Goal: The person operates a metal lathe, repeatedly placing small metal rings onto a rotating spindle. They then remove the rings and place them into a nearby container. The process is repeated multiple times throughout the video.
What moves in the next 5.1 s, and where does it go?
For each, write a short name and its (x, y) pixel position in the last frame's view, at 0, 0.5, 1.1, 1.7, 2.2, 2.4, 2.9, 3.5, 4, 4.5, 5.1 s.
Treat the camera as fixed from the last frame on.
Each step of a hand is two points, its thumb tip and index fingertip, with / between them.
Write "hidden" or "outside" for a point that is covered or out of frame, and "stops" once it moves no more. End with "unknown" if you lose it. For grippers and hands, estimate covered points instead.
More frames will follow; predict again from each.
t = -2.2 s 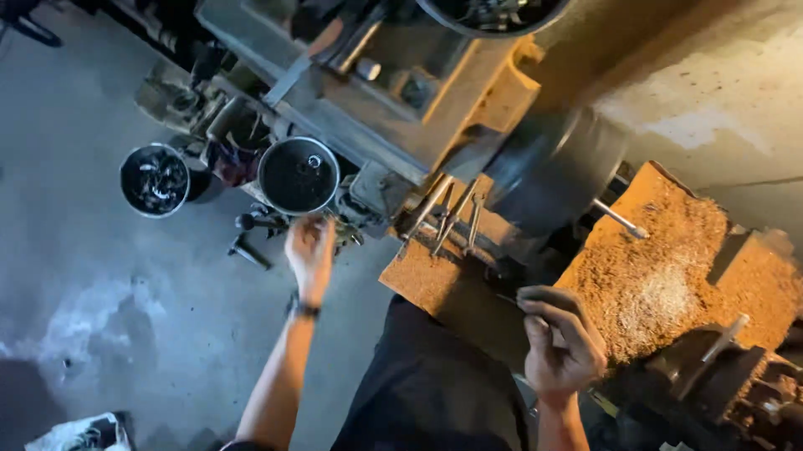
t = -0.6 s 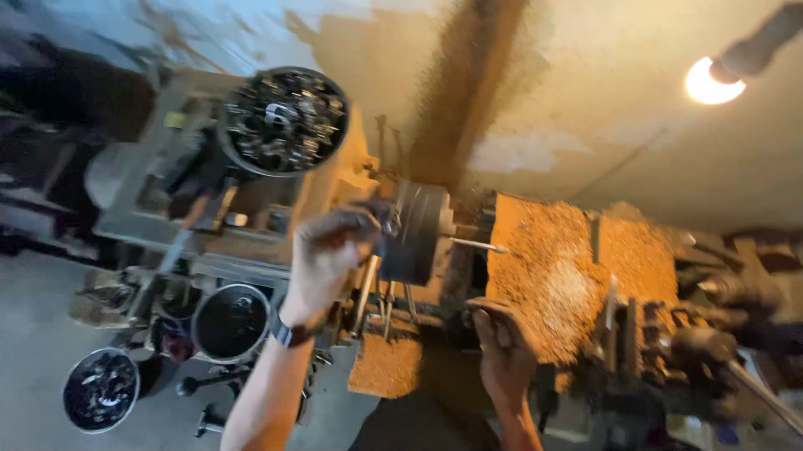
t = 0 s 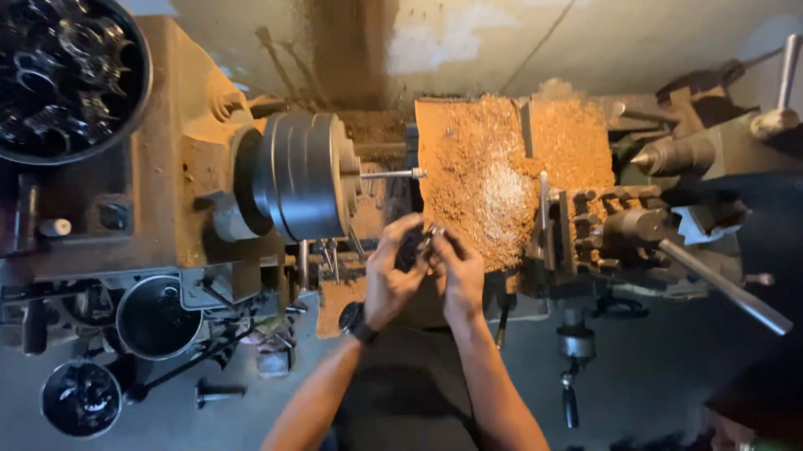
small shiny metal ring: (428, 238) (424, 172) hidden hidden hidden (425, 171) hidden hidden (423, 169) hidden hidden
left hand: (423, 254)/(415, 218) (418, 192)/(419, 162) (418, 175)/(419, 160) (417, 174)/(417, 158) stops
right hand: (438, 240)/(434, 227) (426, 177)/(425, 171) (427, 174)/(419, 174) (425, 173)/(418, 177) (426, 169)/(419, 177) (427, 176)/(420, 173) (427, 173)/(419, 177) (424, 171)/(417, 181) (425, 174)/(418, 174) (423, 173)/(415, 175) (422, 168)/(414, 178)

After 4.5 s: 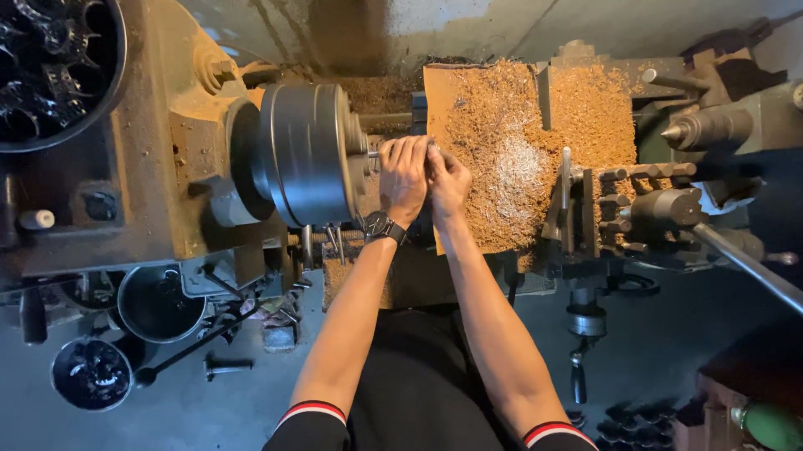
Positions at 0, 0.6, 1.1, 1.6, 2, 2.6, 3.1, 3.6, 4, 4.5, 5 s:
small shiny metal ring: hidden hidden hidden (431, 148) hidden hidden hidden hidden hidden (471, 203) (461, 225)
left hand: (425, 153)/(426, 134) (424, 151)/(423, 132) (426, 151)/(426, 134) (428, 154)/(425, 136) (427, 154)/(427, 134) (426, 155)/(427, 134) (428, 154)/(428, 136) (428, 154)/(427, 135) (429, 154)/(429, 135) (436, 222)/(436, 209) (439, 233)/(445, 224)
right hand: (434, 149)/(425, 151) (432, 144)/(423, 153) (434, 145)/(423, 152) (434, 151)/(425, 150) (436, 148)/(427, 149) (435, 146)/(429, 156) (434, 147)/(426, 153) (433, 149)/(424, 152) (436, 148)/(426, 159) (459, 207)/(474, 186) (457, 235)/(473, 211)

